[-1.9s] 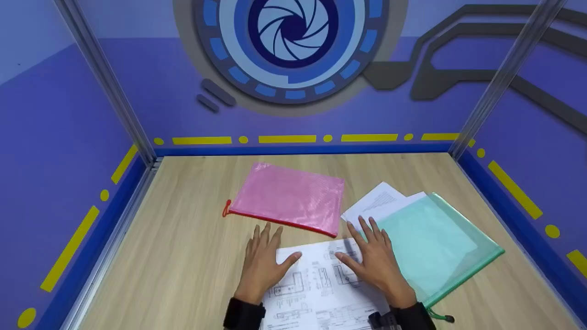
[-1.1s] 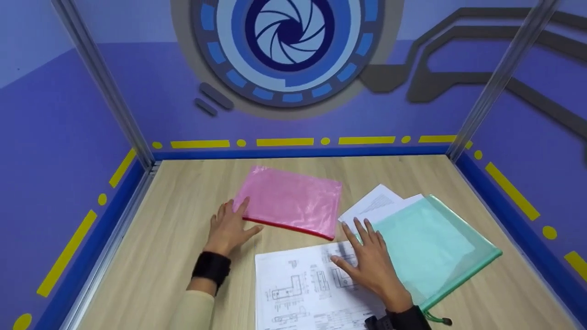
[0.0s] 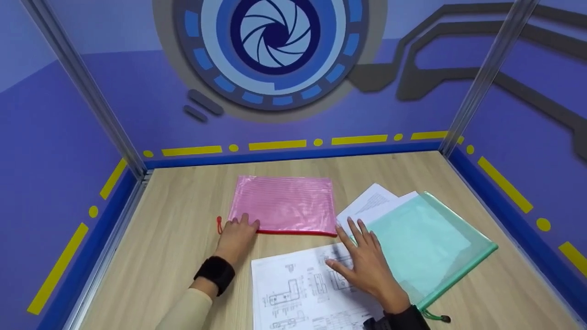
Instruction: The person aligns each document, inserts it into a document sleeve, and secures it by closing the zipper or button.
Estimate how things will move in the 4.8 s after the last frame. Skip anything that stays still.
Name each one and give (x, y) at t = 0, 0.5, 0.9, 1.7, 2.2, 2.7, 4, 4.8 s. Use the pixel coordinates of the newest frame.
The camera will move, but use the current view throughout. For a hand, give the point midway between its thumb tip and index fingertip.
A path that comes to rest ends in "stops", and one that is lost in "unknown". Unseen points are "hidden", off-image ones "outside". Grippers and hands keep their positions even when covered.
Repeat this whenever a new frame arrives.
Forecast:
pink zipper document sleeve: (283, 204) (282, 203) (281, 196) (302, 208) (340, 238) (368, 233) stops
left hand: (253, 230) (252, 230) (249, 224) (265, 213) (301, 230) (296, 237) (320, 252) (325, 252)

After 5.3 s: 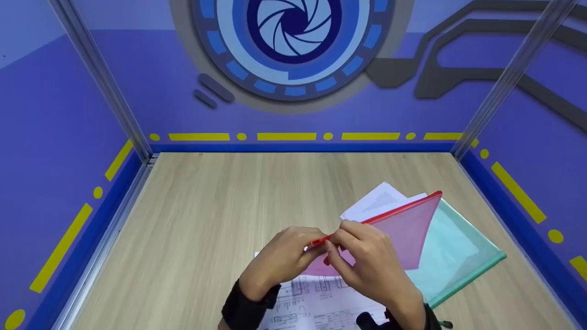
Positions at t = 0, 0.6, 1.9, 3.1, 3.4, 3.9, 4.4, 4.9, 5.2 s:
pink zipper document sleeve: (382, 238) (381, 238) (380, 240) (386, 253) (386, 254) (380, 253) (374, 252) (371, 250) (368, 250)
left hand: (335, 251) (336, 250) (324, 243) (330, 249) (329, 250) (330, 248) (328, 248) stops

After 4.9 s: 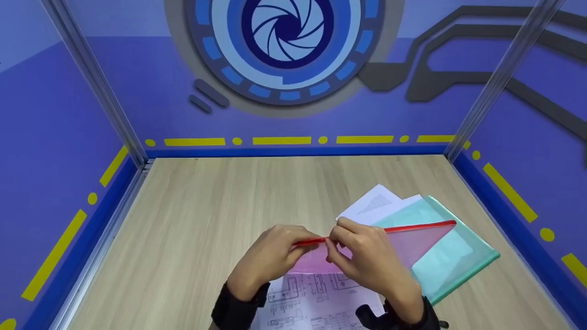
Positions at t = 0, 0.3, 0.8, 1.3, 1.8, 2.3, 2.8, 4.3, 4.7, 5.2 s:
pink zipper document sleeve: (367, 250) (363, 250) (364, 251) (361, 249) (361, 249) (356, 248) (351, 248) (337, 245) stops
left hand: (323, 246) (322, 246) (321, 246) (319, 245) (319, 245) (316, 244) (312, 242) (295, 236) stops
right hand: (332, 249) (332, 248) (335, 246) (336, 245) (339, 245) (340, 243) (341, 242) (347, 239) stops

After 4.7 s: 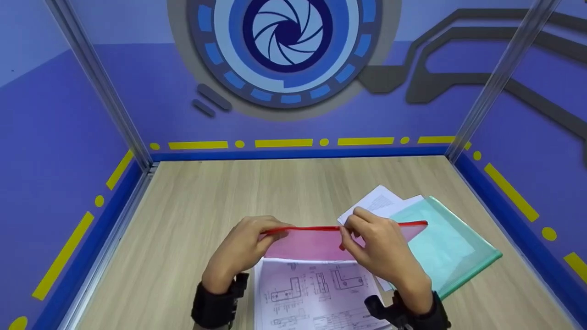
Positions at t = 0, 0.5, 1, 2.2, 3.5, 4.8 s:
pink zipper document sleeve: (337, 244) (336, 242) (335, 241) (328, 233) (315, 223) (316, 225)
left hand: (293, 235) (293, 234) (292, 234) (286, 229) (277, 223) (274, 223)
right hand: (347, 238) (350, 236) (355, 235) (364, 231) (369, 226) (382, 219)

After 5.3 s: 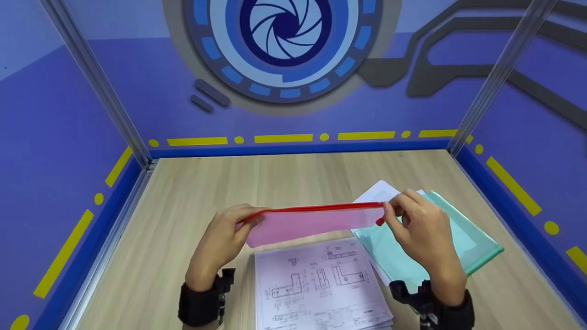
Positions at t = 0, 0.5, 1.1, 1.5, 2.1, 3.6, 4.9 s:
pink zipper document sleeve: (316, 221) (315, 218) (317, 212) (323, 208) (366, 194) (351, 177) (289, 225)
left hand: (270, 218) (262, 216) (257, 209) (277, 212) (309, 217) (313, 222) (321, 232)
right hand: (389, 213) (394, 211) (403, 206) (418, 192) (367, 205) (355, 207) (316, 235)

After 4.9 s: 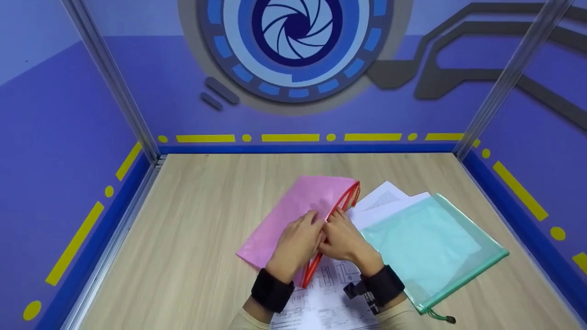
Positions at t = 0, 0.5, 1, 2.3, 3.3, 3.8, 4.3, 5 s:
pink zipper document sleeve: (295, 223) (314, 244) (309, 234) (278, 222) (247, 216) (245, 216) (239, 216) (239, 215)
stack of technical drawing sheets: (321, 288) (321, 288) (321, 288) (321, 288) (312, 290) (319, 282) (327, 263) (335, 253)
left hand: (327, 230) (345, 247) (325, 220) (279, 209) (253, 206) (250, 206) stops

